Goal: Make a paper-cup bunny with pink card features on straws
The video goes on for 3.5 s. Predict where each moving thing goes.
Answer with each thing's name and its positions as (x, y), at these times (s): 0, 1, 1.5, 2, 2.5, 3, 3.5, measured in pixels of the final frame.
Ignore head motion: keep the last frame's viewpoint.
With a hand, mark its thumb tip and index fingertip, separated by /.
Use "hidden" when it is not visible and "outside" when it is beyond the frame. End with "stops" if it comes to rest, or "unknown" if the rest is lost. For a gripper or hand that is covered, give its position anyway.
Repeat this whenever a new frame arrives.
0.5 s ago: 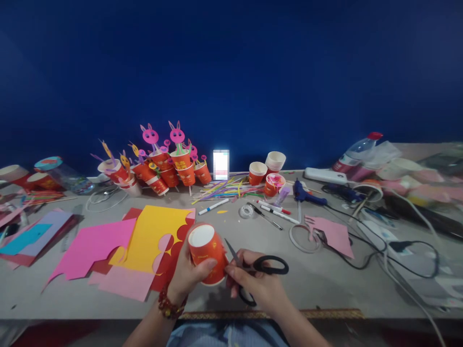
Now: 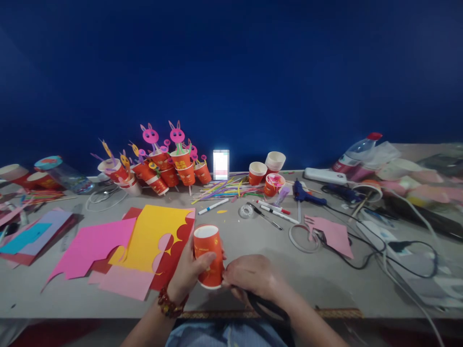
black-handled scissors: (250, 280) (254, 303) (251, 274) (251, 269) (258, 298) (254, 299) (277, 268)
left hand: (217, 251)/(216, 241) (215, 247)/(218, 242) (216, 256)/(208, 234) (211, 259)/(206, 238) (211, 243)/(218, 241) (220, 246)/(217, 237) (201, 238)/(214, 236)

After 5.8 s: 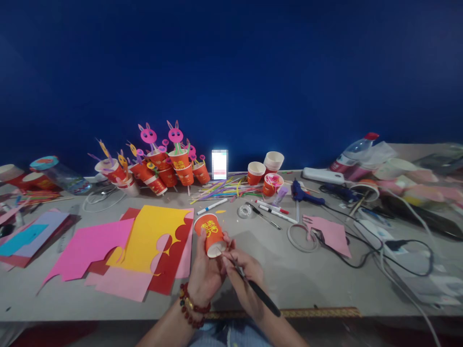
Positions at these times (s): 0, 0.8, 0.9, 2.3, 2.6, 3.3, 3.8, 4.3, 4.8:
black-handled scissors: (250, 282) (245, 280) (244, 278) (248, 271) (248, 267) (243, 264) (242, 268) (243, 262) (238, 261)
left hand: (208, 229)/(222, 233) (207, 230)/(218, 232) (208, 231)/(220, 233) (210, 234)/(216, 229) (210, 236)/(218, 226) (205, 232)/(213, 222) (199, 230)/(212, 222) (209, 230)/(219, 225) (205, 235)/(220, 235)
right hand: (227, 261)/(222, 269) (224, 259)/(217, 261) (224, 257)/(217, 261) (228, 253)/(231, 268) (229, 248)/(229, 262) (222, 250)/(222, 259) (223, 250)/(224, 263) (224, 246)/(218, 255) (225, 242)/(221, 260)

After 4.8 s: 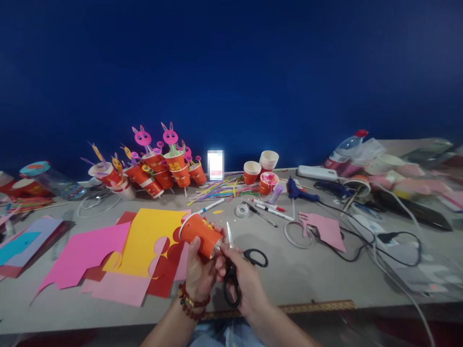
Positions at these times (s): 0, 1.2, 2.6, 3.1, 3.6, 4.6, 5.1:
red paper cup: (201, 236) (206, 234) (207, 236) (210, 232) stops
black-handled scissors: (235, 260) (243, 266) (243, 265) (244, 269) (239, 277) (246, 271) (250, 267)
left hand: (202, 236)/(217, 235) (202, 226)/(211, 222) (203, 229)/(214, 225) (208, 232)/(214, 222) (210, 233)/(217, 228) (212, 234)/(218, 230) (208, 232)/(217, 226)
right hand: (222, 242)/(219, 260) (224, 250)/(224, 264) (224, 249)/(224, 265) (227, 251)/(229, 264) (224, 253)/(225, 264) (229, 253)/(228, 267) (229, 249)/(230, 265)

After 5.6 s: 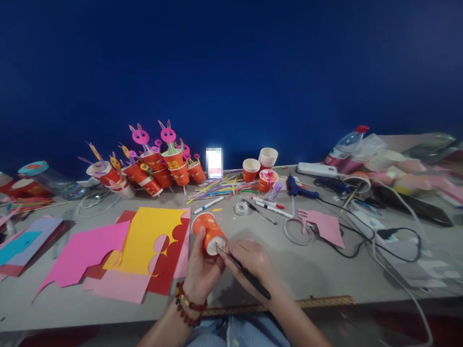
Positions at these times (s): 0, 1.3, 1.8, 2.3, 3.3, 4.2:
black-handled scissors: (242, 270) (245, 262) (244, 259) (243, 256) (250, 271) (269, 258)
left hand: (207, 229)/(217, 229) (212, 230)/(219, 229) (212, 229)/(223, 231) (210, 232)/(218, 229) (207, 231)/(222, 230) (216, 237)/(206, 215)
right hand: (225, 250)/(226, 260) (226, 248)/(229, 266) (226, 245)/(224, 259) (226, 242)/(222, 252) (225, 249)/(233, 248) (244, 239)/(248, 243)

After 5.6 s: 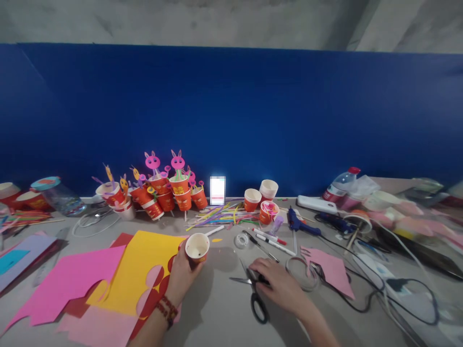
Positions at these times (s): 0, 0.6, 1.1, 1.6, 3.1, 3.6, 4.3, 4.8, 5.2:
left hand: (200, 257)/(191, 240) (202, 258)/(189, 237) (183, 262)/(182, 248) (216, 282)/(220, 289) (216, 281)/(219, 286) (220, 285)/(221, 291) (218, 288)/(222, 291) stops
right hand: (262, 285)/(248, 273) (257, 277)/(245, 270) (243, 230)/(236, 230) unknown

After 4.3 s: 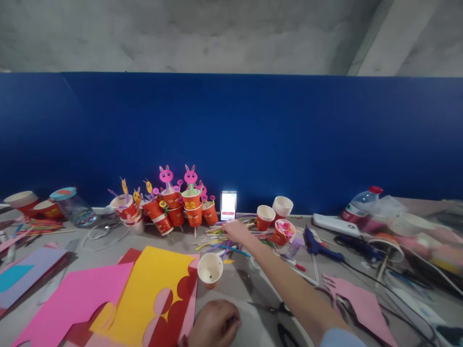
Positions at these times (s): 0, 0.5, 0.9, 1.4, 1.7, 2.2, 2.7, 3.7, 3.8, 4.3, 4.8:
white straw: hidden hidden (223, 211) (246, 239) (248, 253) (227, 307) (238, 311) (232, 304) (227, 299) (228, 299) (226, 292)
purple straws: hidden hidden hidden hidden hidden hidden hidden (260, 265) (264, 276) (260, 297) (249, 314)
left hand: (232, 321)/(237, 325) (232, 319)/(236, 324) (230, 321)/(236, 324) (235, 322)/(238, 329) (237, 319)/(240, 316) (226, 281)/(228, 290) (240, 291)/(241, 310) (241, 291)/(236, 284) (237, 288)/(234, 285) (240, 295)/(237, 294) (240, 297)/(236, 293)
right hand: (224, 235)/(223, 229) (221, 231)/(220, 225) (222, 218)/(221, 213) (242, 234)/(242, 236) (247, 253)/(244, 253) (237, 331)/(234, 337) unknown

